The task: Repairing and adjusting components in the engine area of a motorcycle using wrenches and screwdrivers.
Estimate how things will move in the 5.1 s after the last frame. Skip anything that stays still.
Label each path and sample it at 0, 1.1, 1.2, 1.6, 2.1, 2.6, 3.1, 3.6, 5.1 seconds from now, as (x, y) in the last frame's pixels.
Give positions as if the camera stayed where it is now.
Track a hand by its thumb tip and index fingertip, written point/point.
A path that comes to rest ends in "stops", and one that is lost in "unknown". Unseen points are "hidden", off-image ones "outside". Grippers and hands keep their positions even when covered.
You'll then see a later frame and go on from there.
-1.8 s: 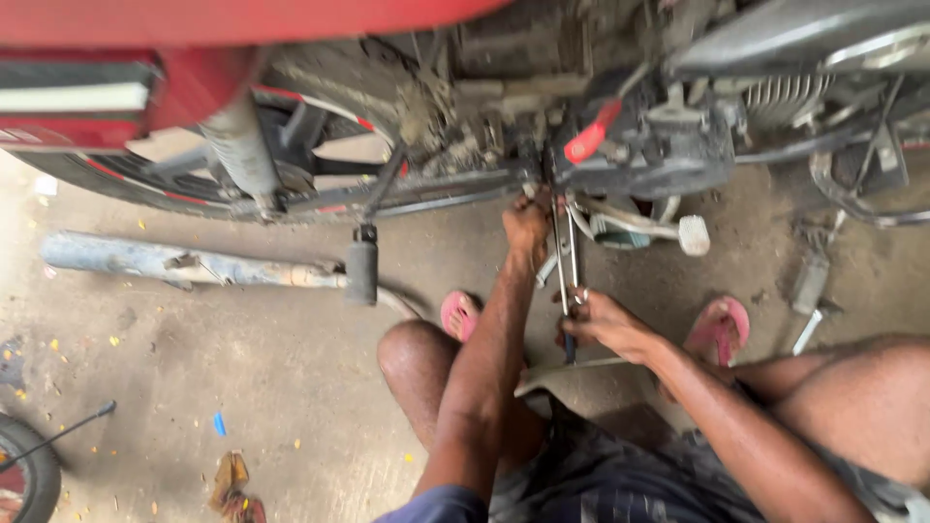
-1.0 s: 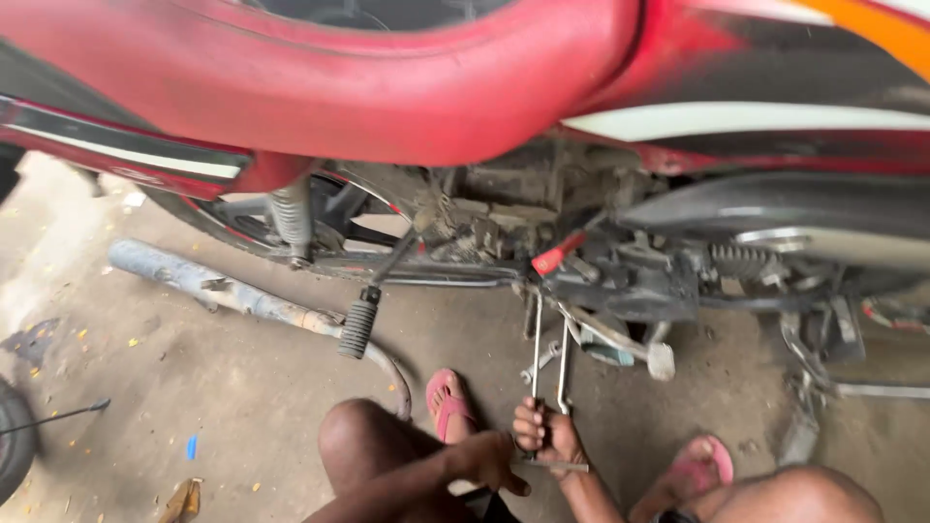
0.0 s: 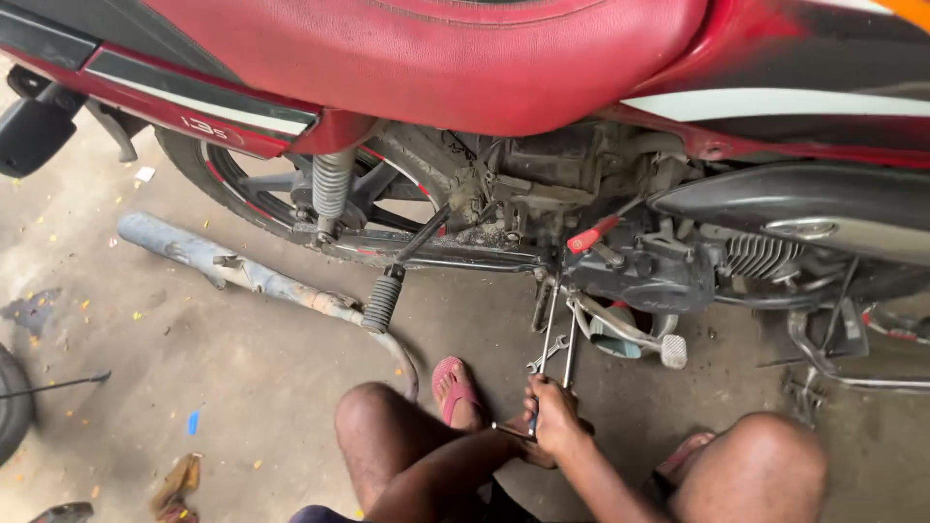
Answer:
T-handle socket wrench with blue grip: (543, 359) (552, 396) (552, 395) (549, 393) (555, 403) (553, 394) (558, 399) (579, 424) (578, 413)
left hand: (531, 450)/(529, 444) (554, 293)/(559, 299) (554, 293)/(559, 299) (556, 297)/(562, 299) (558, 300)/(563, 302) (562, 307)/(569, 301) (564, 308)/(569, 299) (562, 304)/(569, 300) (587, 326)/(588, 321)
right hand: (534, 387)/(531, 389) (541, 418)/(540, 404) (536, 423)/(543, 412) (537, 424)/(541, 412) (536, 430)/(540, 423) (549, 430)/(542, 419) (550, 432)/(550, 418) (572, 467)/(570, 454) (581, 436)/(566, 423)

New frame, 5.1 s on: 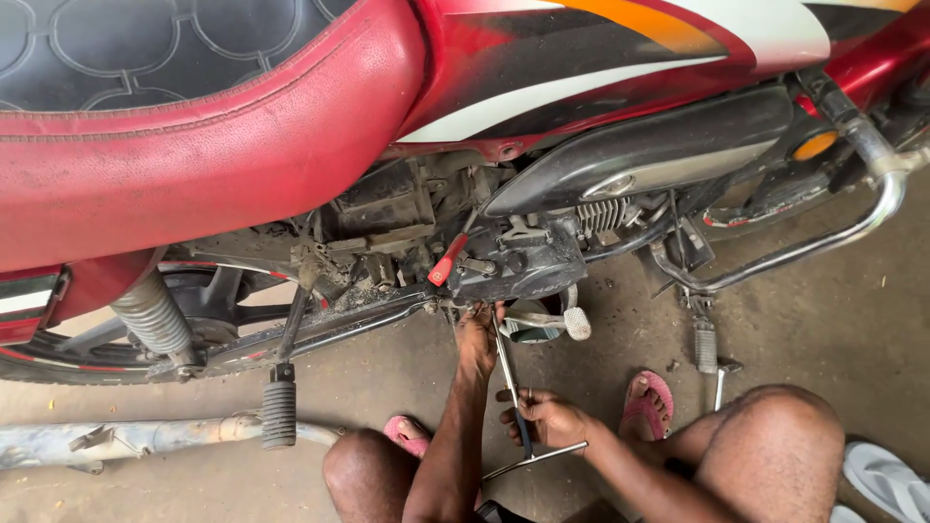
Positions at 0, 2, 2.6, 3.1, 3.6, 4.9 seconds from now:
T-handle socket wrench with blue grip: (511, 386) (508, 349) (491, 359) stops
left hand: (487, 306)/(486, 302) (509, 347)/(515, 344) (471, 287)/(470, 284) (475, 287)/(472, 282) (474, 287)/(473, 282) (453, 293)/(458, 294)
right hand: (519, 406)/(504, 402) (509, 368)/(501, 359) (492, 384)/(486, 376) (488, 395)/(490, 386) (494, 392)/(492, 382) (496, 386)/(492, 375)

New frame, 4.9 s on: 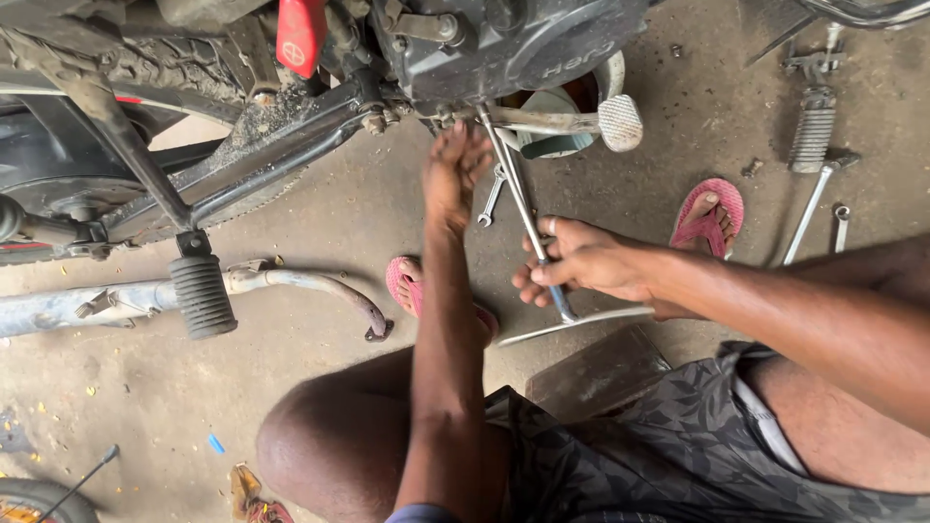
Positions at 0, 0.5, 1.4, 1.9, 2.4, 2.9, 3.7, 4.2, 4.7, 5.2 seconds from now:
T-handle socket wrench with blue grip: (530, 227) (584, 259) (553, 202) (553, 200) (572, 190) (559, 191) (546, 204) (547, 183) (565, 181) (560, 196)
long offset ring spanner: (520, 189) (503, 167) (549, 327) stops
small open-ended spanner: (493, 196) (523, 206) (555, 355) stops
left hand: (462, 131)/(470, 131) (527, 204)/(501, 198) (490, 106)/(500, 112) (500, 95)/(502, 90) (486, 87)/(486, 85) (513, 84)/(517, 88) (498, 107)/(498, 98) (584, 284)/(548, 233) (591, 266)/(575, 229) (553, 216)/(550, 220)
right hand: (532, 272)/(526, 253) (597, 315)/(589, 292) (565, 239)/(561, 221) (557, 236)/(558, 207) (574, 234)/(575, 214) (563, 231)/(571, 196) (572, 230)/(544, 228) (568, 191)/(567, 223) (582, 195)/(574, 228) (568, 243)/(553, 225)

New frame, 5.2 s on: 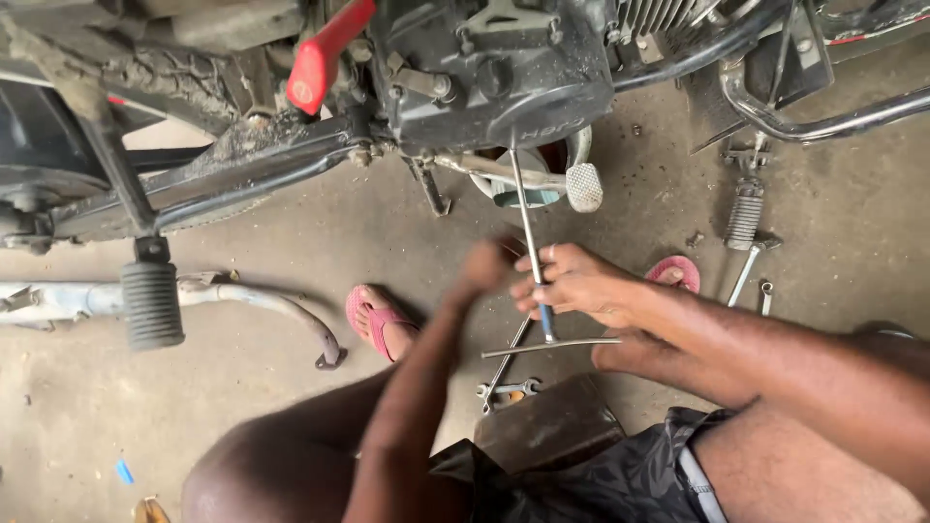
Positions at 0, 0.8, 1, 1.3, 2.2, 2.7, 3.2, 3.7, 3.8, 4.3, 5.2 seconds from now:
T-handle socket wrench with blue grip: (530, 244) (539, 274) (529, 277) (526, 276) (491, 268) (487, 273) (510, 293) (509, 252) (510, 244) (508, 224) (550, 168)
left hand: (525, 258)/(521, 262) (506, 174)/(503, 177) (500, 175)/(498, 179) (491, 174)/(490, 177) (473, 165)/(480, 155) (462, 168)/(468, 159) (454, 161)/(454, 154) (464, 142)/(468, 140) (460, 140)/(465, 144) (458, 127)/(460, 130) (515, 59)/(526, 55)
right hand: (534, 289)/(523, 269) (533, 317)/(529, 302) (526, 325)/(530, 308) (527, 319)/(520, 301) (506, 319)/(480, 296) (488, 324)/(476, 295) (531, 380)/(522, 366) (536, 292)/(534, 282) (546, 293)/(539, 276) (539, 251)/(530, 249) (596, 211)/(579, 195)

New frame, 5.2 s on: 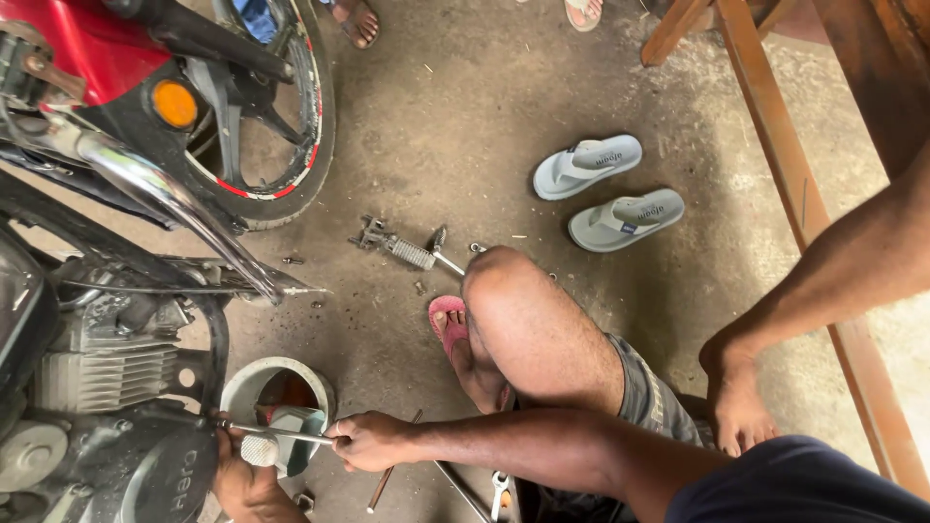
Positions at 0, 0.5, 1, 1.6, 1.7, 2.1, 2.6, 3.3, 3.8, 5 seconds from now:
T-handle socket wrench with blue grip: (312, 437) (308, 442) (350, 441) (351, 476) (348, 479) (345, 473) (363, 430) (379, 401) (397, 377) (400, 434)
left hand: (220, 430)/(224, 416) (240, 439)/(245, 419) (270, 446)/(273, 436) (267, 497)/(257, 489) (263, 505)/(251, 495) (267, 472)/(258, 465) (320, 472)/(306, 464) (477, 389)/(470, 391) (464, 362)/(458, 364) (322, 434)/(315, 427)
right hand: (339, 442)/(329, 440) (335, 441)/(326, 446) (361, 445)/(355, 459) (378, 454)/(374, 466) (380, 453)/(372, 461) (369, 462)/(369, 481) (386, 433)/(379, 442) (381, 408)/(396, 423) (394, 400)/(412, 411) (409, 464)/(398, 460)

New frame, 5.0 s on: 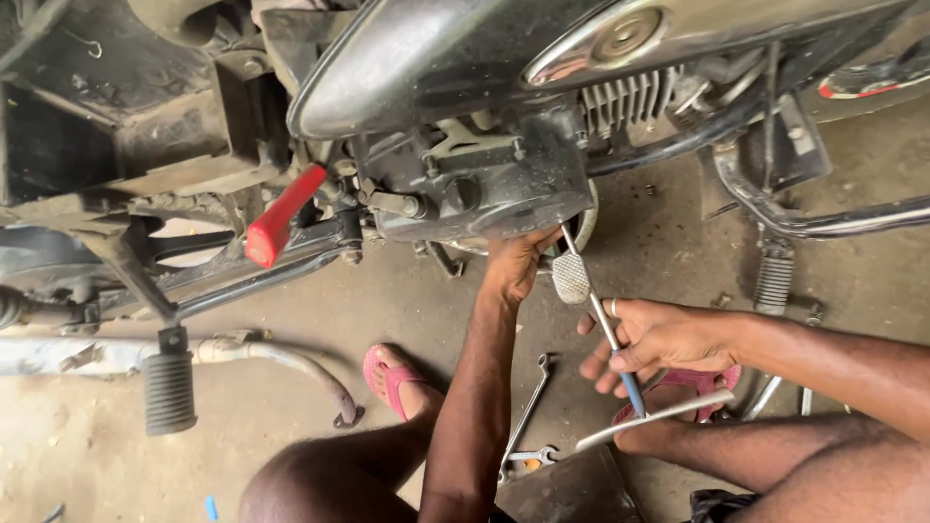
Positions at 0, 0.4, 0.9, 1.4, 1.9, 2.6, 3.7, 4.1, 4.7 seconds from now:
T-handle socket wrench with blue grip: (604, 323) (609, 323) (612, 317) (615, 318) (604, 313) (635, 298) (625, 288) (632, 277) (623, 299)
left hand: (549, 223)/(540, 206) (550, 225)/(547, 210) (554, 226)/(551, 209) (554, 223)/(550, 206) (549, 220)/(545, 202) (531, 201)/(532, 186) (649, 395)/(628, 391) (667, 367)/(647, 366) (513, 411)/(516, 362)
right hand: (609, 364)/(592, 340) (613, 362)/(599, 341) (622, 370)/(611, 351) (617, 369)/(623, 350) (614, 363)/(611, 351) (639, 351)/(629, 348) (650, 314)/(614, 334) (643, 308)/(638, 331) (616, 346)/(614, 330)

